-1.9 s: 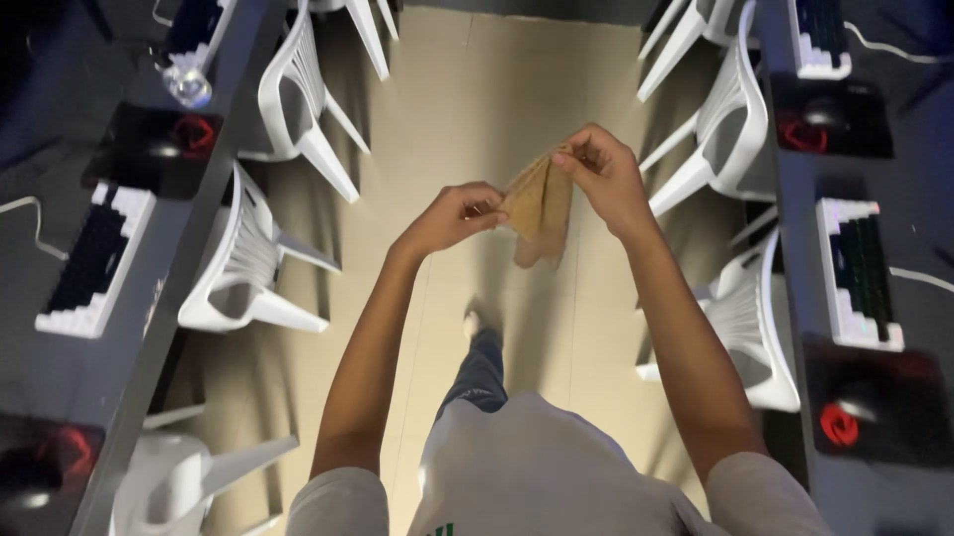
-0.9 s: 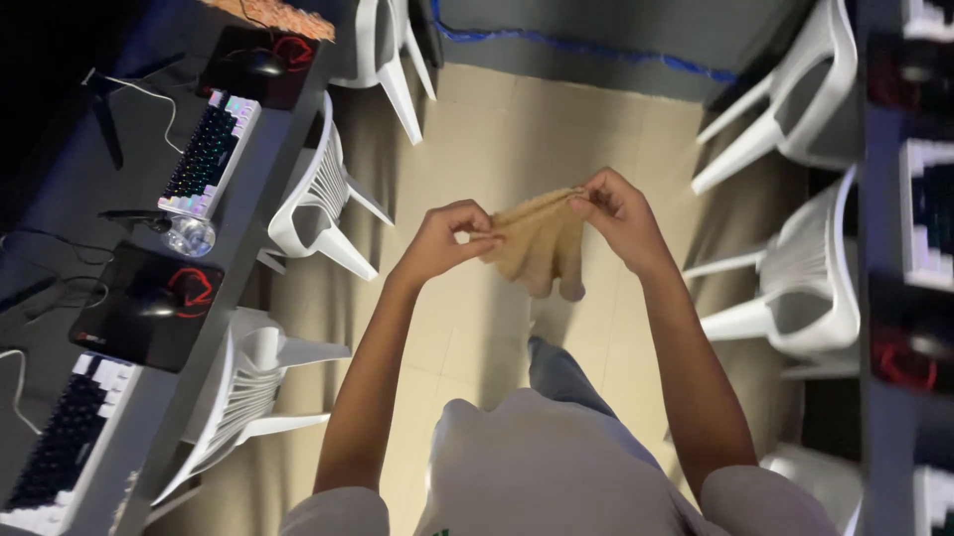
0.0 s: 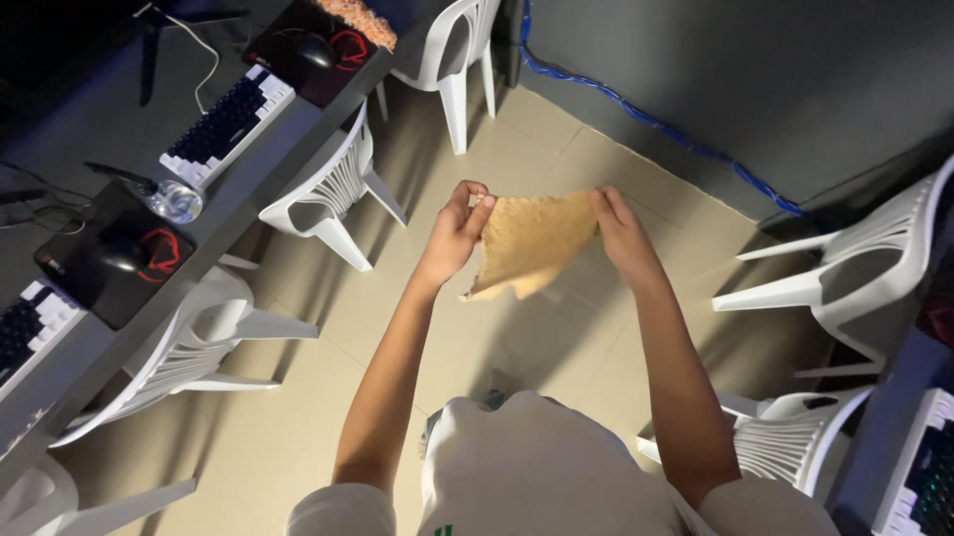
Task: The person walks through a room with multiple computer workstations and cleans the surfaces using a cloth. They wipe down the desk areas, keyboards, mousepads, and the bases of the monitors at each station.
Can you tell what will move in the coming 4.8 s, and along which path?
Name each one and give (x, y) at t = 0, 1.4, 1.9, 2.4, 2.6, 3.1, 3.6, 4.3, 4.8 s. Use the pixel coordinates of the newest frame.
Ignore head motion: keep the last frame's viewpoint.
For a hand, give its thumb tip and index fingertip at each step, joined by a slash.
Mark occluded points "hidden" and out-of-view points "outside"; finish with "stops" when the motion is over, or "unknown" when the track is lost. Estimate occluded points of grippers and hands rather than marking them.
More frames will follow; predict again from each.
tan cleaning cloth: (531, 238) (395, 213) (272, 215) (235, 254) (247, 273) (240, 295) (224, 337) (261, 419) (321, 447)
clear spray bottle with black nozzle: (171, 198) (171, 198) (171, 198) (171, 198) (171, 198) (200, 212) (196, 255) (277, 332) (308, 371)
left hand: (490, 198)/(489, 200) (370, 232)/(360, 213) (247, 242)/(231, 220) (229, 287)/(212, 287) (260, 277)/(238, 272) (229, 291)/(234, 294) (198, 353)/(207, 345) (234, 441)/(240, 432) (288, 467)/(289, 462)
right hand: (595, 193)/(584, 192) (423, 189)/(426, 186) (299, 193)/(285, 177) (238, 229)/(228, 222) (236, 260)/(225, 258) (236, 233)/(185, 190) (228, 273)/(195, 279) (295, 346)/(289, 358) (316, 389)/(309, 401)

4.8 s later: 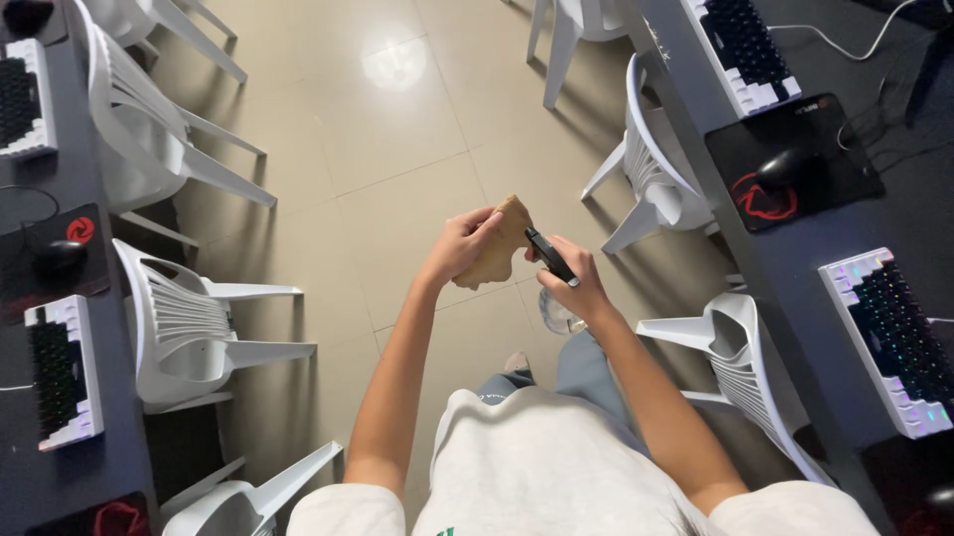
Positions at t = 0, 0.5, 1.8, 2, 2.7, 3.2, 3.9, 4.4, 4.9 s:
tan cleaning cloth: (498, 244) (494, 229) (601, 231) (643, 243) (683, 270) (679, 246) (550, 96) (479, 17) outside
clear spray bottle with black nozzle: (558, 287) (542, 314) (650, 307) (714, 283) (777, 265) (773, 271) hidden hidden hidden
left hand: (498, 216)/(503, 214) (483, 199)/(494, 194) (604, 204)/(614, 212) (646, 215)/(653, 223) (692, 243)/(696, 252) (682, 219)/(691, 222) (523, 81)/(528, 85) outside outside
right hand: (544, 271)/(538, 260) (526, 301)/(517, 291) (627, 295)/(625, 287) (693, 272)/(714, 249) (739, 264)/(833, 255) (693, 256)/(711, 240) (583, 48)/(553, 64) outside/(483, 7) outside

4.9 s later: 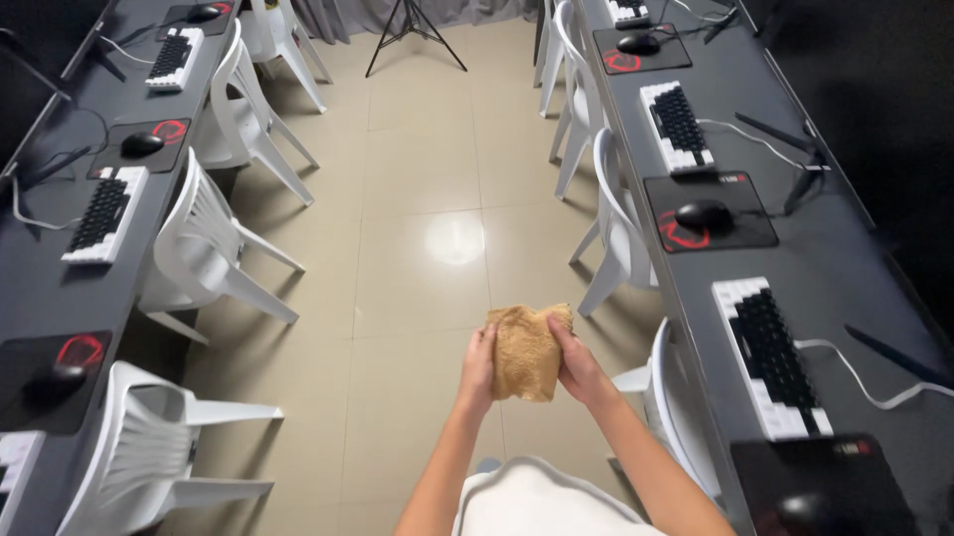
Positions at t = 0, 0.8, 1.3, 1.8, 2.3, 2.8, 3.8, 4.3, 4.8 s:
tan cleaning cloth: (526, 351) (497, 214) (491, 109) (492, 51) (533, 7) outside outside outside (599, 3)
left hand: (490, 326)/(501, 330) (478, 194)/(482, 192) (473, 85)/(476, 83) (479, 22)/(484, 21) outside outside outside outside outside
right hand: (555, 319)/(531, 321) (520, 196)/(515, 198) (511, 103)/(512, 110) (518, 49)/(512, 62) (547, 7)/(548, 17) outside/(597, 2) outside outside outside/(597, 9)

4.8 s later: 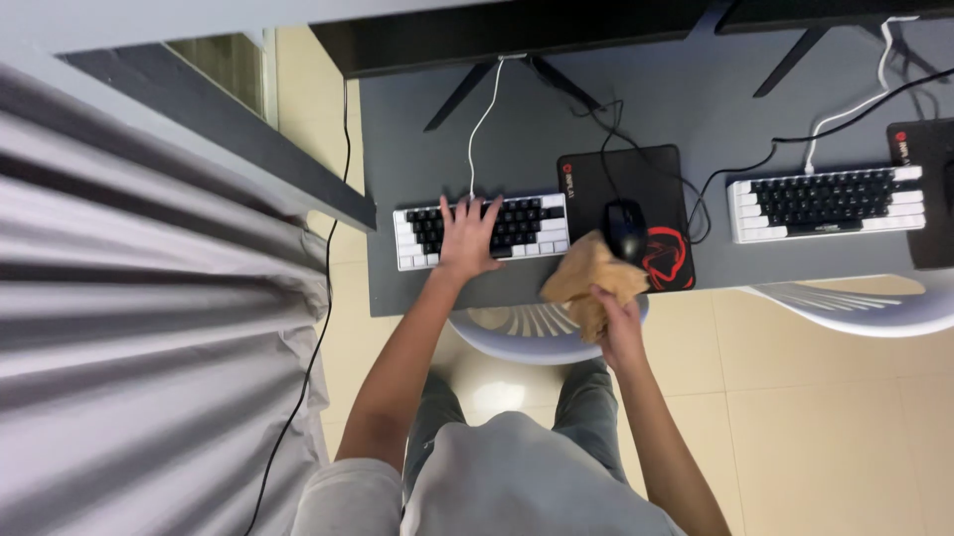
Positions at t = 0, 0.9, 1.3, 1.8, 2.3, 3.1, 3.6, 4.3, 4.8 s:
tan cleaning cloth: (592, 280) (515, 254) (507, 282) (475, 292) (549, 309) (461, 177) (451, 228) (437, 297) (525, 170)
black and white keyboard: (481, 231) (451, 228) (453, 230) (454, 238) (476, 247) (432, 230) (440, 228) (438, 228) (441, 254)
left hand: (499, 267)/(497, 197) (467, 268)/(446, 191) (465, 273)/(450, 192) (467, 276)/(457, 200) (491, 280)/(488, 211) (449, 273)/(426, 193) (461, 271)/(439, 187) (457, 265)/(437, 187) (455, 290)/(454, 217)
right hand: (596, 293)/(595, 283) (473, 245)/(484, 205) (502, 316)/(473, 283) (486, 303)/(461, 281) (565, 315)/(556, 283) (460, 260)/(456, 207) (428, 267)/(421, 231) (425, 310)/(415, 286) (517, 198)/(500, 157)

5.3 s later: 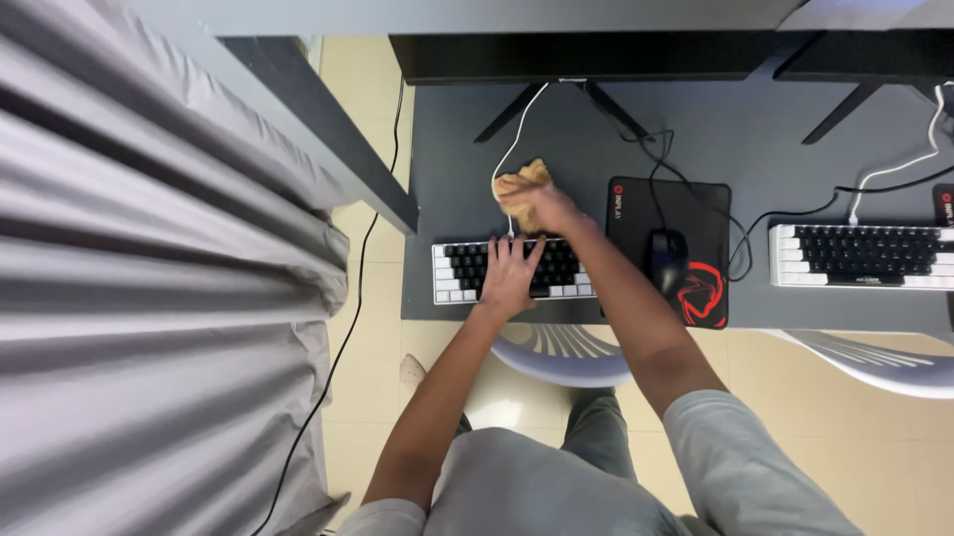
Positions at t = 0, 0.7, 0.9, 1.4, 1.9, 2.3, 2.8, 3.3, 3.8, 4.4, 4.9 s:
tan cleaning cloth: (525, 194) (452, 169) (457, 188) (460, 131) (499, 117) (482, 121) (499, 135) (516, 148) (546, 138) (542, 141) (605, 148)
white keyboard cable: (511, 149) (511, 149) (511, 149) (511, 149) (511, 149) (511, 149) (511, 149) (538, 208) (520, 231) (531, 176) (545, 174)
left hand: (533, 306)/(541, 239) (474, 243)/(459, 219) (470, 233)/(447, 207) (476, 171)/(447, 131) (501, 162)/(479, 123) (487, 159)/(467, 126) (519, 138)/(503, 100) (537, 195)/(537, 165) (541, 173)/(540, 163) (526, 179)/(519, 171) (538, 180)/(531, 164)
right hand: (530, 216)/(503, 196) (458, 183)/(435, 162) (464, 226)/(444, 214) (451, 153)/(440, 122) (489, 136)/(483, 113) (470, 136)/(455, 112) (506, 108)/(505, 84) (529, 181)/(516, 149) (567, 139)/(547, 121) (534, 161)/(529, 141) (596, 152)/(603, 127)

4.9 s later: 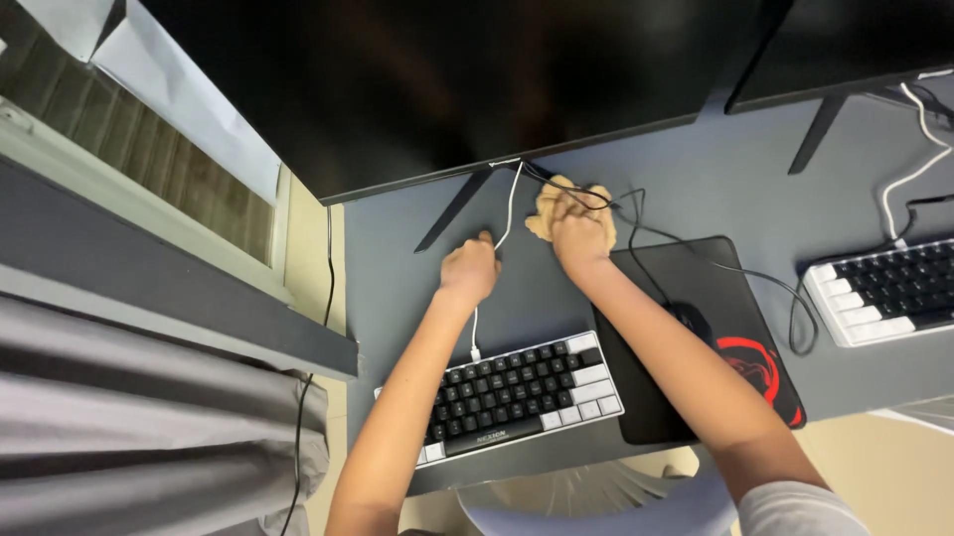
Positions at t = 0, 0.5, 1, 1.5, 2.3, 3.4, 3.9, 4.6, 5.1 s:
tan cleaning cloth: (569, 211) (532, 169) (495, 186) (483, 227) (570, 186) (820, 307) (617, 184) (539, 175) (624, 152)
white keyboard cable: (496, 250) (470, 245) (476, 236) (478, 244) (473, 263) stops
black mouse cable: (635, 222) (635, 222) (635, 222) (635, 222) (595, 220) (609, 224) (603, 243) (568, 233) (583, 235)
left hand: (494, 263)/(481, 245) (474, 249)/(467, 244) (472, 246)/(469, 240) (468, 251)/(462, 227) (584, 242)/(577, 240) (611, 224)/(609, 219) (606, 244)/(592, 245) (566, 219)/(552, 214) (585, 222)/(580, 220)
right hand: (561, 218)/(560, 188) (509, 159)/(522, 158) (493, 188)/(488, 176) (478, 251)/(461, 238) (548, 211)/(533, 182) (847, 311)/(827, 277) (626, 201)/(611, 177) (534, 172)/(528, 156) (606, 164)/(607, 159)

